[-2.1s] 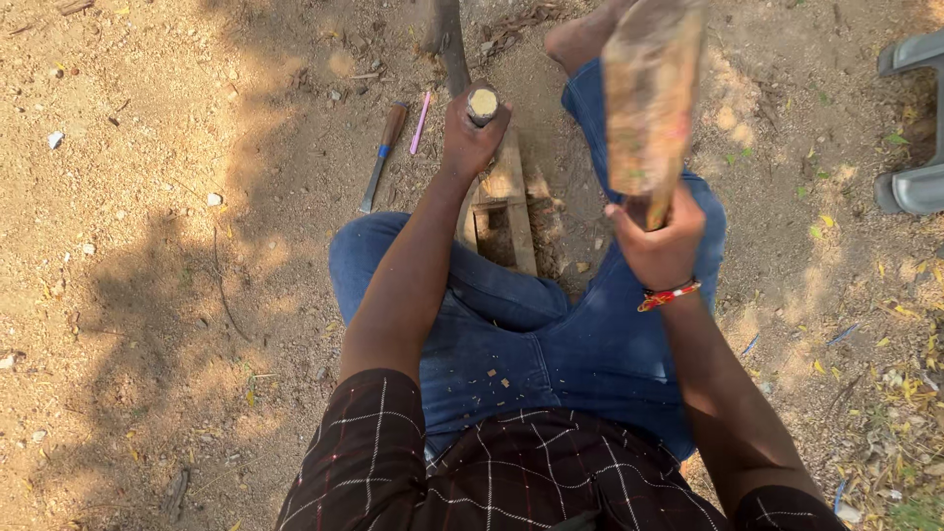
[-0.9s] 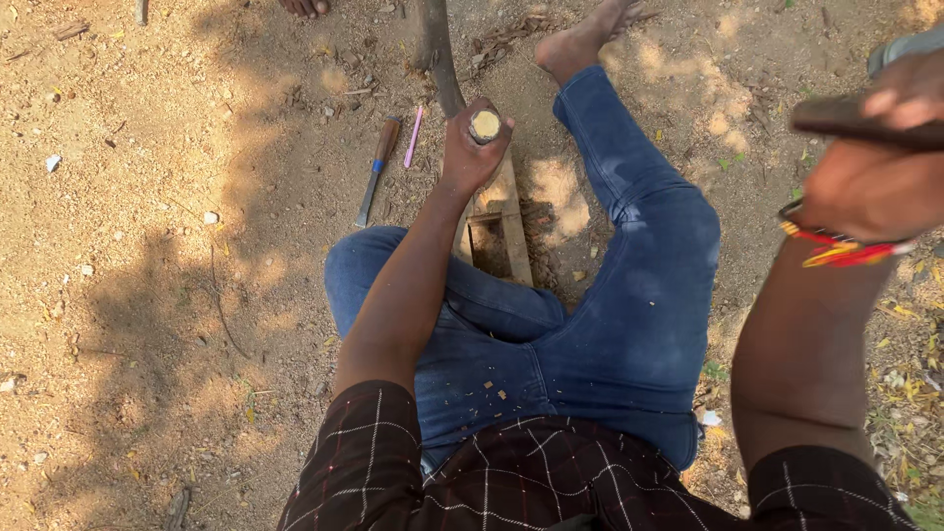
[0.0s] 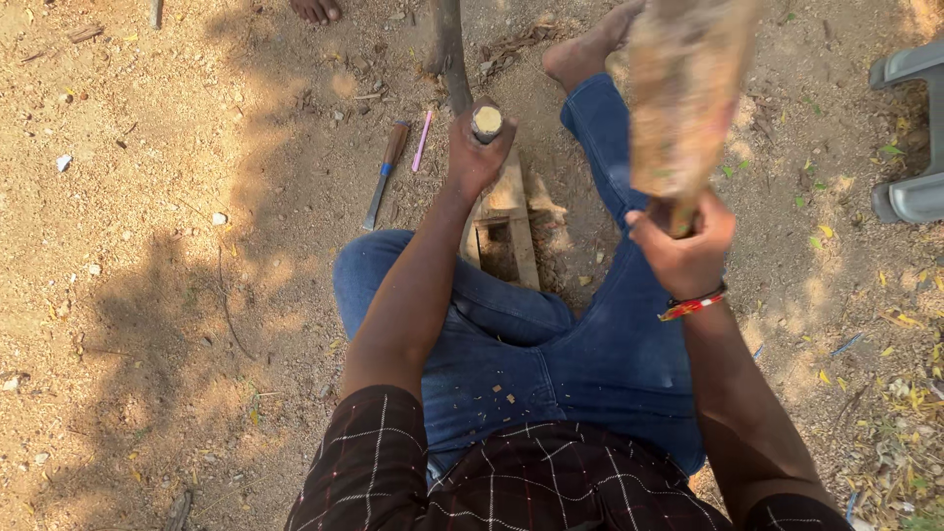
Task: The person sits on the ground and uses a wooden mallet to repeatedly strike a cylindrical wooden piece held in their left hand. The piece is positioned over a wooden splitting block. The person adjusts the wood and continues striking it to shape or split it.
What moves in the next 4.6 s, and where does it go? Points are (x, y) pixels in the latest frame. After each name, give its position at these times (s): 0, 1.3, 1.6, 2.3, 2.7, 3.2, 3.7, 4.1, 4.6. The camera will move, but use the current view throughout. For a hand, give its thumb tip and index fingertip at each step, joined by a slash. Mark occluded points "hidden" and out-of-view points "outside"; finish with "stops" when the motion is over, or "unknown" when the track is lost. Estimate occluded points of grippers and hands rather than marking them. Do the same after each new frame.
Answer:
wooden mallet: (684, 103) hidden (540, 132) (538, 181) (536, 206) (680, 117) (764, 109) (790, 138) (839, 116)
large chisel with round handle: (485, 124) (504, 133) (501, 134) (496, 137) (470, 123) (467, 124) (473, 133) (490, 129) (484, 142)
left hand: (513, 120)/(498, 130) (528, 132)/(512, 141) (523, 141)/(515, 136) (527, 136)/(509, 146) (491, 121)/(483, 130) (502, 119)/(486, 127) (506, 124)/(490, 136) (521, 124)/(506, 135) (510, 134)/(496, 142)
right hand: (635, 212)/(661, 198) (696, 14)/outside (592, 192)/(606, 165) (802, 47)/(843, 44) (609, 227)/(619, 209) (640, 191)/(652, 192) (668, 187)/(677, 193) (678, 206)/(690, 208) (807, 80)/(860, 55)

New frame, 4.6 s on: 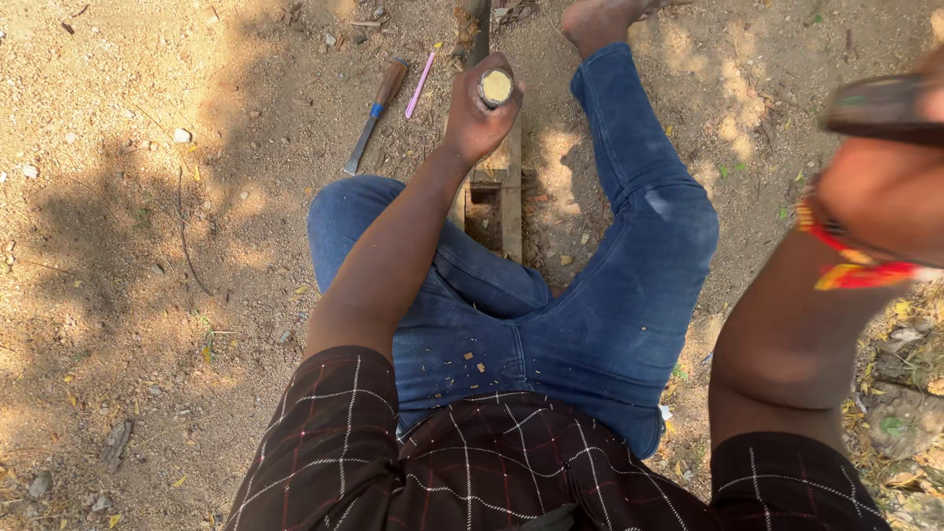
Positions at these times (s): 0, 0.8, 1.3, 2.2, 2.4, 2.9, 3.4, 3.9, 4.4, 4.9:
wooden mallet: (888, 109) (770, 104) (824, 106) (580, 114) (547, 115) (911, 140) (563, 134) (583, 81) (683, 75) (676, 118)
large chisel with round handle: (494, 90) (510, 93) (522, 94) (510, 97) (507, 96) (500, 94) (483, 87) (456, 89) (506, 90) (499, 78)
left hand: (522, 86)/(506, 93) (549, 97)/(521, 105) (552, 90)/(534, 98) (544, 98)/(524, 106) (543, 117)/(531, 88) (535, 92)/(514, 98) (516, 99)/(504, 80) (490, 94)/(476, 104) (523, 106)/(506, 95) (516, 99)/(496, 81)
right hand: (864, 64)/(928, 43) (647, 172)/(665, 180) (777, 47)/(832, 24) unknown

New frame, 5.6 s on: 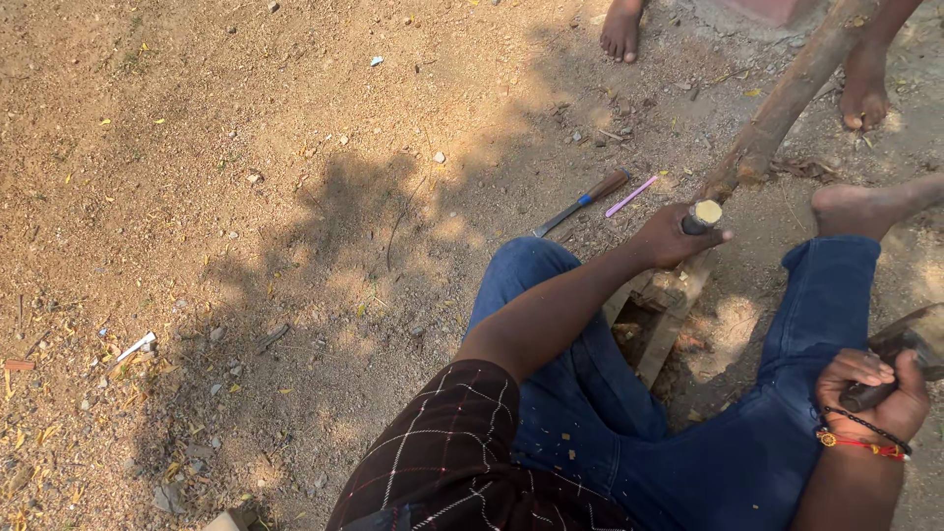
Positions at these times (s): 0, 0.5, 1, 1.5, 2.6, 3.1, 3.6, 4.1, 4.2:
wooden mallet: (912, 345) (918, 340) outside outside outside (901, 306) (827, 259) outside outside
large chisel with round handle: (704, 217) (716, 222) (711, 210) (708, 223) (729, 256) (724, 238) (720, 257) (729, 237) (730, 249)
left hand: (729, 239)/(712, 239) (741, 243)/(719, 244) (738, 229)/(723, 229) (744, 238)/(722, 240) (757, 269)/(736, 267) (751, 253)/(739, 249) (748, 268)/(733, 255) (758, 261)/(734, 255) (757, 267)/(731, 262)
right hand: (905, 361)/(895, 383) (892, 340)/(866, 356) (810, 408)/(828, 420) outside outside (834, 365)/(880, 367) (857, 331)/(916, 348) outside outside

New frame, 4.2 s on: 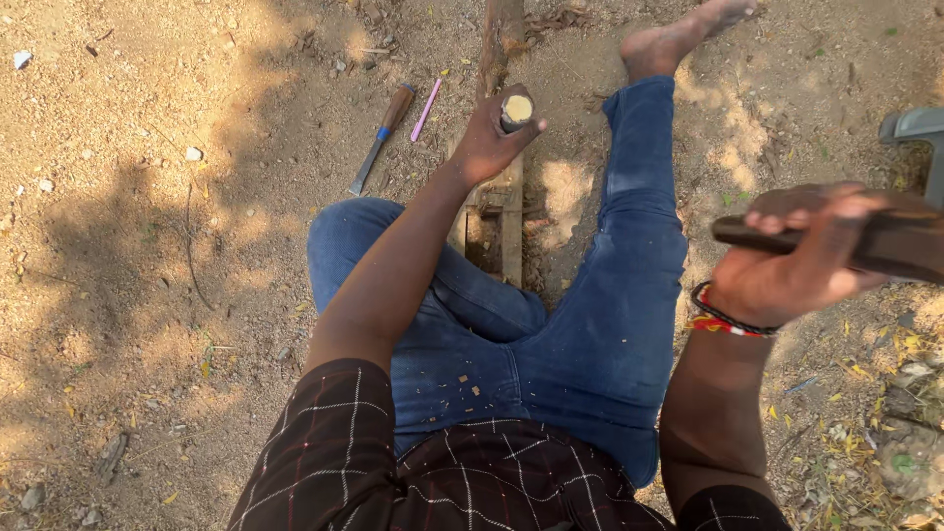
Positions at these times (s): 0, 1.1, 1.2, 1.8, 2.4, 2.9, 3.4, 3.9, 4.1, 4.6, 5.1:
wooden mallet: (885, 242) (664, 126) (671, 120) (857, 107) (853, 102) (571, 152) (821, 73) (750, 94) (874, 176) (620, 143) (814, 112)
large chisel with round handle: (516, 112) (491, 106) (483, 96) (500, 115) (512, 111) (495, 97) (500, 106) (506, 100) (517, 111) (487, 102) (545, 130)
left hand: (546, 120)/(524, 124) (525, 108)/(507, 115) (523, 101)/(503, 109) (533, 116)/(516, 124) (544, 111)/(527, 118) (529, 111)/(517, 102) (532, 107)/(519, 116) (535, 111)/(523, 113) (549, 124)/(528, 121) (524, 106)/(502, 108) (563, 142)/(552, 126)
right hand: (829, 206)/(833, 210) (625, 208)/(648, 201) (624, 209)/(646, 207) (667, 110)/(693, 101) (867, 48)/(863, 59) (590, 224)/(612, 213) (672, 108)/(702, 94) (636, 202)/(660, 194) (802, 154)/(827, 150) (600, 223)/(623, 212) (665, 166)/(689, 164)

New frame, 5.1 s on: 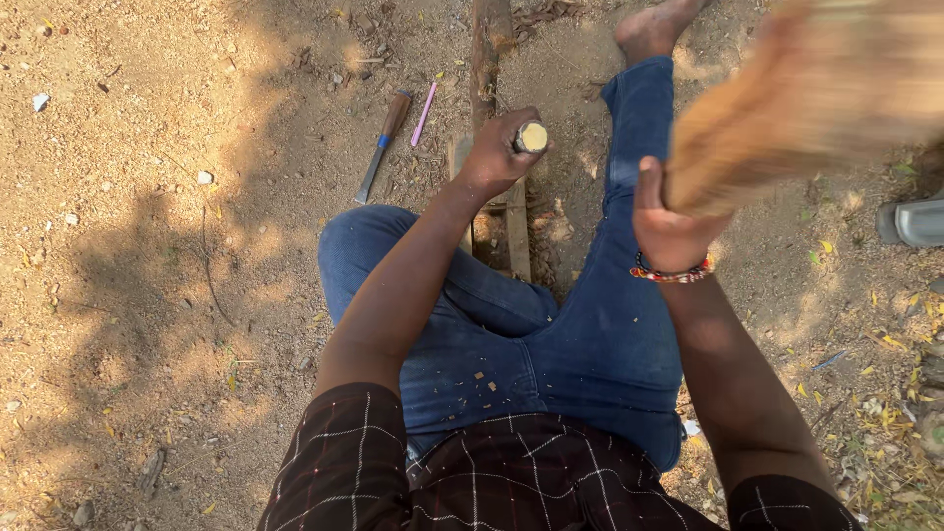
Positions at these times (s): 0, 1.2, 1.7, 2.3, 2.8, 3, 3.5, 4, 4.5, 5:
wooden mallet: (797, 103) (776, 105) (541, 126) (529, 138) (764, 97) (511, 136) (558, 183) (563, 196) stops
large chisel with round handle: (531, 139) (485, 133) (482, 141) (488, 135) (493, 129) (476, 123) (432, 108) (429, 173) (419, 119) (432, 119)
left hand: (551, 149)/(538, 134) (517, 136)/(497, 142) (511, 139)/(496, 134) (527, 150)/(514, 115) (513, 141)/(508, 133) (515, 158)/(503, 124) (459, 118)/(445, 93) (434, 125)/(426, 139) (440, 115)/(425, 125) (453, 130)/(436, 138)
right hand: (650, 168)/(674, 164) (625, 208)/(639, 212) (585, 213)/(609, 196) (602, 201)/(619, 187) (596, 180)/(613, 190) (587, 194)/(609, 180) (559, 245)/(571, 250) (560, 241)/(566, 249) stops

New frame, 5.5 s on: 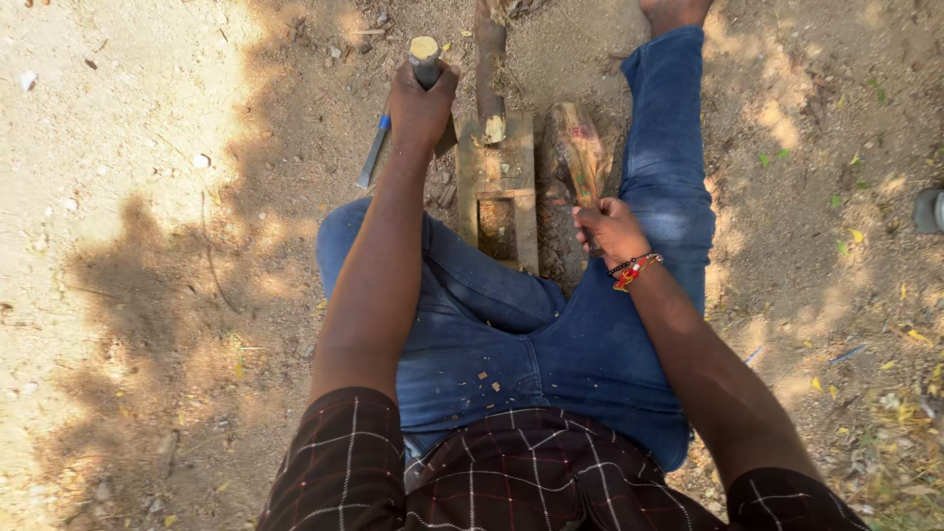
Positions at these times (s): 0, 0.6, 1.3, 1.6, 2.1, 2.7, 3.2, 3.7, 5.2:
wooden mallet: (581, 159) (583, 158) (581, 160) (579, 160) (569, 164) (568, 169) (532, 155) stops
large chisel with round handle: (423, 60) (469, 65) (479, 72) (478, 83) (488, 59) (502, 17) (531, 18) hidden hidden
left hand: (454, 73)/(444, 76) (487, 76)/(472, 83) (499, 84)/(481, 86) (501, 85)/(486, 81) (503, 85)/(486, 54) (541, 18)/(526, 28) (565, 24)/(550, 23) (592, 66)/(573, 12) (569, 117)/(558, 73)
right hand: (576, 209)/(590, 216) (579, 218)/(592, 224) (570, 220)/(581, 216) (565, 220)/(580, 209) (556, 234)/(586, 196) (563, 237)/(582, 209) (592, 155)/(588, 162) (423, 28)/outside (440, 116)/(476, 79)

